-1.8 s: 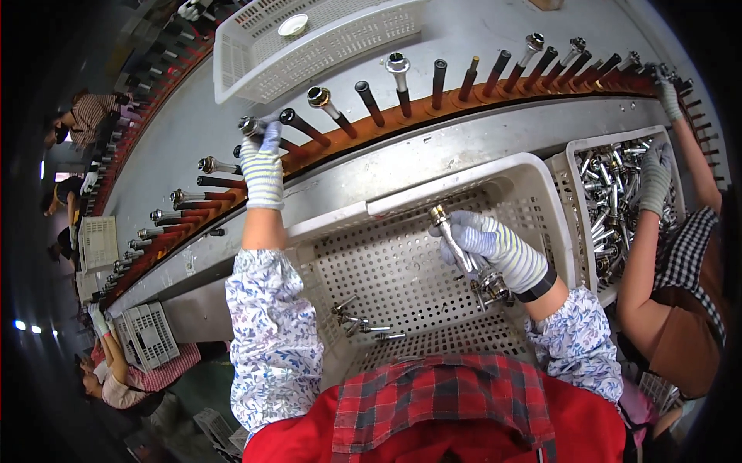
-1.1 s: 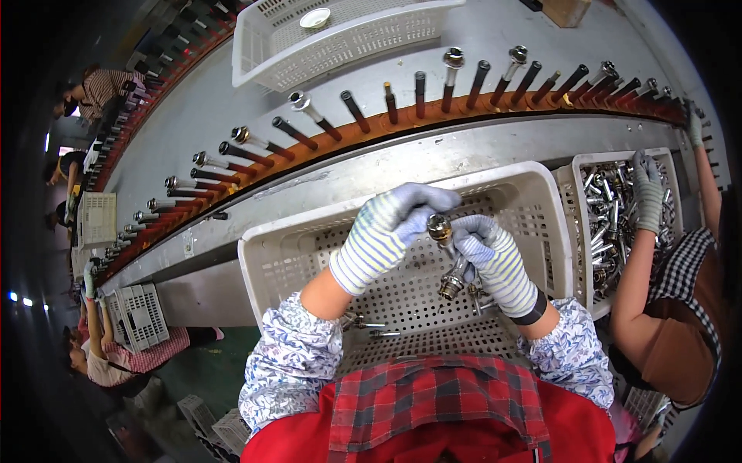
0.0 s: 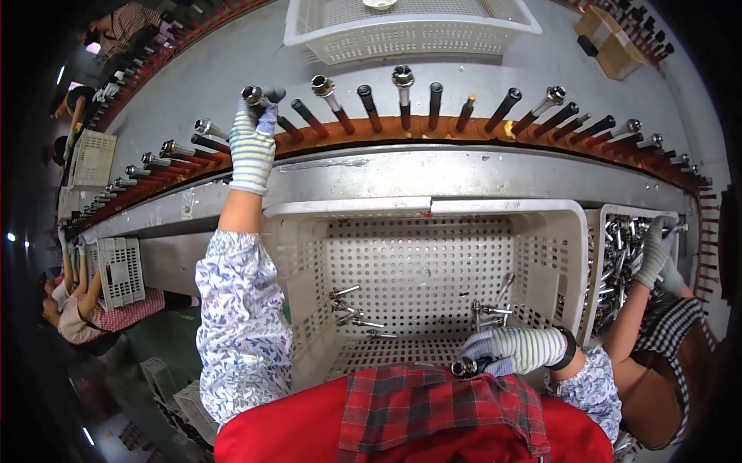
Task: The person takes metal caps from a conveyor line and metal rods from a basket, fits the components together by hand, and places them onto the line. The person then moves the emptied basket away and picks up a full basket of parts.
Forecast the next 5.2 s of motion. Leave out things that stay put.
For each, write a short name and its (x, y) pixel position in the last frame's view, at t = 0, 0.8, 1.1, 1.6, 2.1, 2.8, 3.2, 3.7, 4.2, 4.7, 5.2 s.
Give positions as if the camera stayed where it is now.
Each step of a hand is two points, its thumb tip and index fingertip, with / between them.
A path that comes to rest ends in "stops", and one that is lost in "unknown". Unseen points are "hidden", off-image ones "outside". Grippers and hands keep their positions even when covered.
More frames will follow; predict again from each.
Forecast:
chrome stem with flared cap: (255, 101) (178, 165) (178, 165) (178, 165) hidden hidden hidden hidden hidden hidden hidden
chrome stem with flared cap: (468, 367) (308, 144) (276, 100) (148, 170) (148, 170) (148, 170) (148, 170) (148, 170) hidden hidden hidden
chrome stem with flared cap: hidden hidden hidden (372, 291) (238, 115) (169, 159) (169, 159) (169, 159) hidden hidden hidden
chrome stem with flared cap: hidden hidden hidden hidden (364, 323) (317, 212) (283, 116) (283, 116) (283, 116) (283, 116) hidden
chrome stem with flared cap: hidden hidden hidden hidden hidden hidden hidden (389, 218) (449, 76) (370, 87) (370, 87)
chrome stem with flared cap: hidden hidden hidden hidden hidden hidden hidden hidden (366, 324) (584, 138) (463, 116)
chrome stem with flared cap: hidden hidden hidden hidden hidden hidden hidden (350, 319) (350, 319) (350, 319) (375, 303)
left hand: (273, 103)/(272, 91) (378, 290)/(378, 281) (370, 315)/(371, 313) (377, 294)/(374, 285) (261, 115)/(260, 107) (350, 275)/(356, 263) (346, 316)/(347, 312) (384, 240)/(380, 224) (448, 93)/(442, 77) (384, 137)/(370, 110) (358, 323)/(356, 319)
right hand: (482, 376)/(460, 362) (324, 97)/(327, 92) (286, 135)/(289, 116) (394, 327)/(391, 321) (383, 313)/(380, 304) (359, 87)/(362, 91) (337, 229)/(327, 211) (371, 325)/(368, 319) (376, 319)/(370, 312) (565, 152)/(555, 145) (462, 82)/(456, 88)

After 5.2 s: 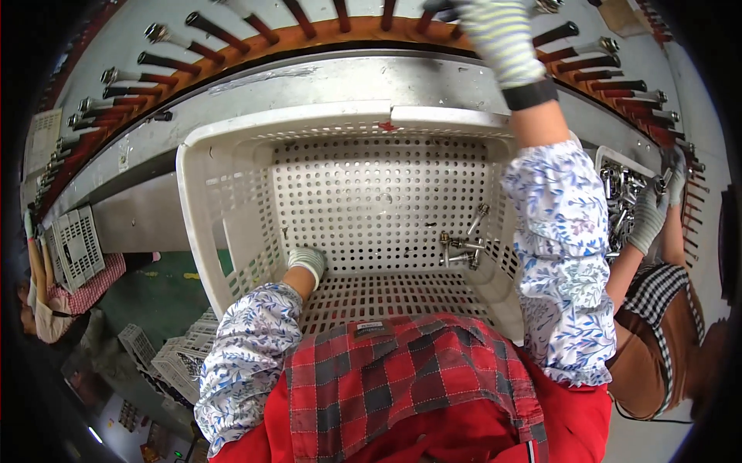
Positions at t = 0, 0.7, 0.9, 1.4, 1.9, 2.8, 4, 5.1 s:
chrome stem with flared cap: (446, 6) (206, 3) (206, 3) (206, 3) hidden hidden hidden hidden
chrome stem with flared cap: (327, 246) (402, 191) (434, 96) outside outside outside hidden hidden
chrome stem with flared cap: hidden hidden hidden (454, 211) (509, 195) outside hidden hidden
chrome stem with flared cap: hidden hidden hidden hidden (517, 226) (653, 76) hidden hidden
chrome stem with flared cap: hidden hidden hidden (447, 196) (447, 196) (447, 196) (410, 175) outside
chrome stem with flared cap: hidden hidden hidden hidden hidden (535, 206) (485, 180) (511, 178)
left hand: (315, 265)/(312, 261) (383, 201)/(385, 188) (414, 140)/(415, 103) outside (403, 51)/outside outside (410, 200)/(404, 188) (484, 4)/outside
right hand: outside (479, 236)/(472, 202) (465, 249)/(462, 222) (457, 219)/(464, 212) (525, 182)/(502, 170) (650, 59)/(638, 53) (485, 198)/(484, 196) (497, 200)/(489, 181)

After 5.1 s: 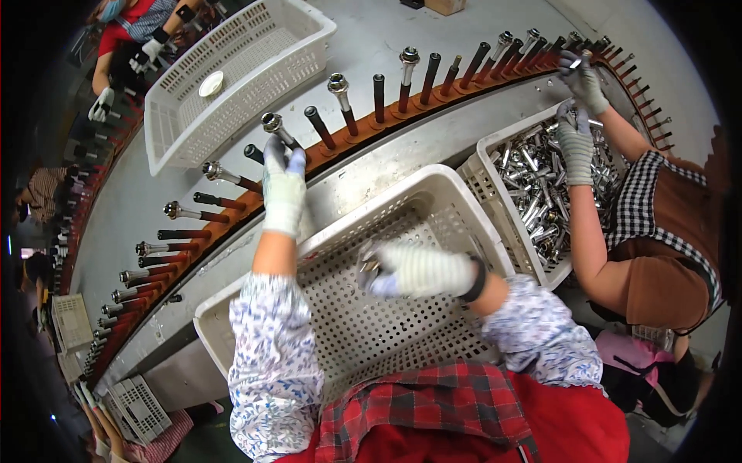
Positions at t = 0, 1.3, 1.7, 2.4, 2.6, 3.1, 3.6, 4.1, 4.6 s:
white perforated plastic basket, nearly empty: (359, 295) (359, 295) (359, 295) (399, 310) (424, 289) (365, 391) outside outside outside
chrome stem with flared cap: (278, 130) (158, 238) hidden hidden hidden hidden hidden hidden hidden
chrome stem with flared cap: (370, 269) (287, 118) (230, 174) hidden hidden hidden hidden hidden hidden
chrome stem with flared cap: hidden (434, 290) (378, 148) (381, 114) hidden hidden hidden hidden hidden
left hand: (295, 151)/(283, 133) (423, 306)/(427, 294) (398, 158)/(391, 138) (409, 141)/(388, 131) (498, 264)/(477, 247) (436, 404)/(433, 400) outside (567, 434)/(563, 441) outside
right hand: (372, 287)/(369, 273) (294, 135)/(297, 125) (474, 238)/(482, 189) (544, 225)/(547, 194) (545, 227)/(541, 180) (421, 423)/(362, 383) unknown

